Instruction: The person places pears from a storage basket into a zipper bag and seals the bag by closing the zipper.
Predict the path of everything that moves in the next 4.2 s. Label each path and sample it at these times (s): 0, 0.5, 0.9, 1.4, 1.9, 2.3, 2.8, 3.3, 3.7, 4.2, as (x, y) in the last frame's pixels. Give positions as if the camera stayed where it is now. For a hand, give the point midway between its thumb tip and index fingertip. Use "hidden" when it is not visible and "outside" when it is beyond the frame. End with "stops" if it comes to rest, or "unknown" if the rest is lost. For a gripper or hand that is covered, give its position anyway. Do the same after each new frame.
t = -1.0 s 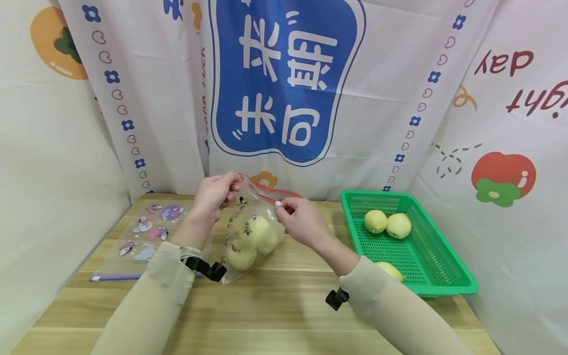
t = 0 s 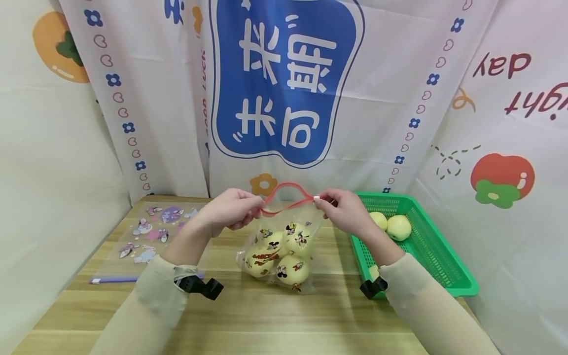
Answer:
red-zip Mickey bag of pears: (281, 245) (281, 244) (282, 244) (281, 244) (282, 240) (280, 231) stops
left hand: (253, 210) (251, 204) (257, 208) (255, 202) (243, 194) (225, 187) (220, 194) (219, 197) (221, 198) (233, 186)
right hand: (307, 203) (307, 204) (307, 205) (309, 208) (318, 207) (327, 200) (327, 204) (322, 206) stops

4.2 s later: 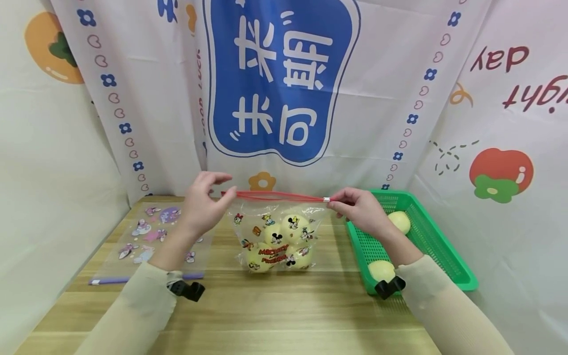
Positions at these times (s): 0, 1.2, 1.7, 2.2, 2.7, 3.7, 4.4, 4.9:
left hand: (230, 185) (318, 202) (315, 204) (301, 203) (287, 202) (253, 198) (231, 196) (221, 197)

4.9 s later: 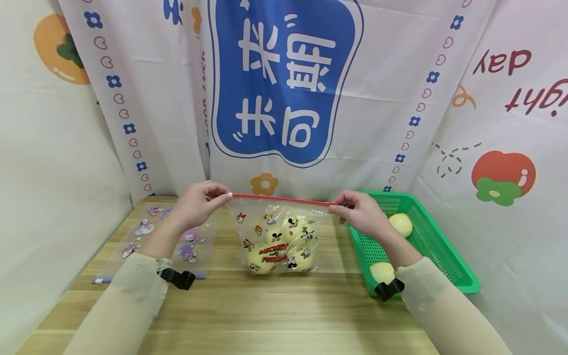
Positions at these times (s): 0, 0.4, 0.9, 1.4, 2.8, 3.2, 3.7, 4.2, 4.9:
red-zip Mickey bag of pears: (280, 235) (280, 235) (281, 235) (281, 232) (285, 216) (285, 207) (286, 205) (286, 205) (290, 203)
left hand: (224, 197) (224, 200) (226, 208) (225, 204) (234, 182) (240, 175) (244, 177) (238, 186) (207, 232)
right hand: (322, 209) (322, 208) (322, 209) (325, 205) (321, 182) (319, 175) (317, 182) (311, 188) (305, 206)

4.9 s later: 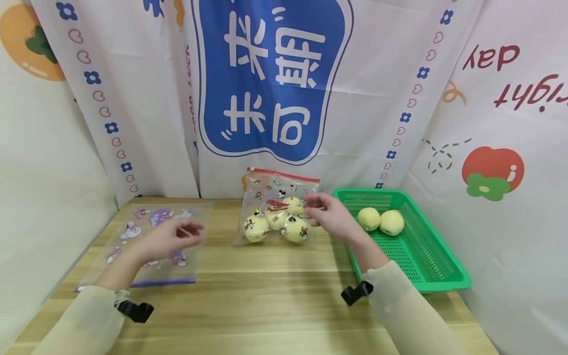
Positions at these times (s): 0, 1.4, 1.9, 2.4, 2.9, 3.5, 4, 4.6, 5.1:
purple-zip cartoon bag: (149, 238) (147, 251) (181, 292) (241, 287) (244, 277) (249, 260) (249, 235) (256, 249) (254, 249)
left hand: (195, 235) (184, 280) (227, 253) (262, 227) (265, 226) (250, 214) (226, 205) (253, 210) (252, 210)
right hand: (296, 205) (284, 234) (278, 236) (262, 244) (265, 250) (270, 231) (294, 221) (292, 223) (324, 210)

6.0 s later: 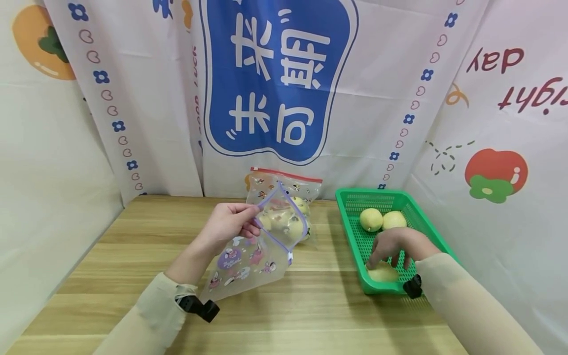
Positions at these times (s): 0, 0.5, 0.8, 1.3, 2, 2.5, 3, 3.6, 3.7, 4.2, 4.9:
purple-zip cartoon bag: (254, 248) (254, 249) (253, 249) (253, 249) (254, 249) (254, 253) (255, 255) (262, 257) stops
oblong pale yellow pear: (382, 273) (381, 271) (378, 259) (367, 210) (320, 199) (285, 218) (278, 228) (263, 246) (262, 248) (254, 262) (252, 264)
right hand: (362, 261) (365, 267) (364, 256) (357, 207) (310, 195) (276, 213) (263, 231) (262, 232) (261, 232) (270, 233) (344, 209)

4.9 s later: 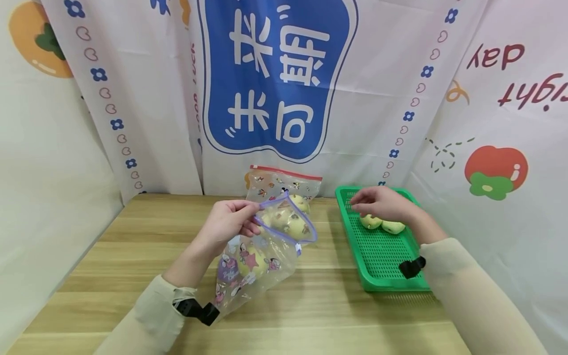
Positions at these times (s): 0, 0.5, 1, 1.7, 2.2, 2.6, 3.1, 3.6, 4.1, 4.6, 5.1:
round pale yellow pear: (393, 225) (393, 225) (391, 222) (392, 221) (392, 226) (393, 217) (389, 196) (360, 184) (318, 189) (291, 211) (278, 220)
right hand: (344, 207) (383, 209) (386, 207) (382, 214) (381, 220) (385, 210) (382, 188) (354, 176) (313, 184) (282, 206) (271, 217)

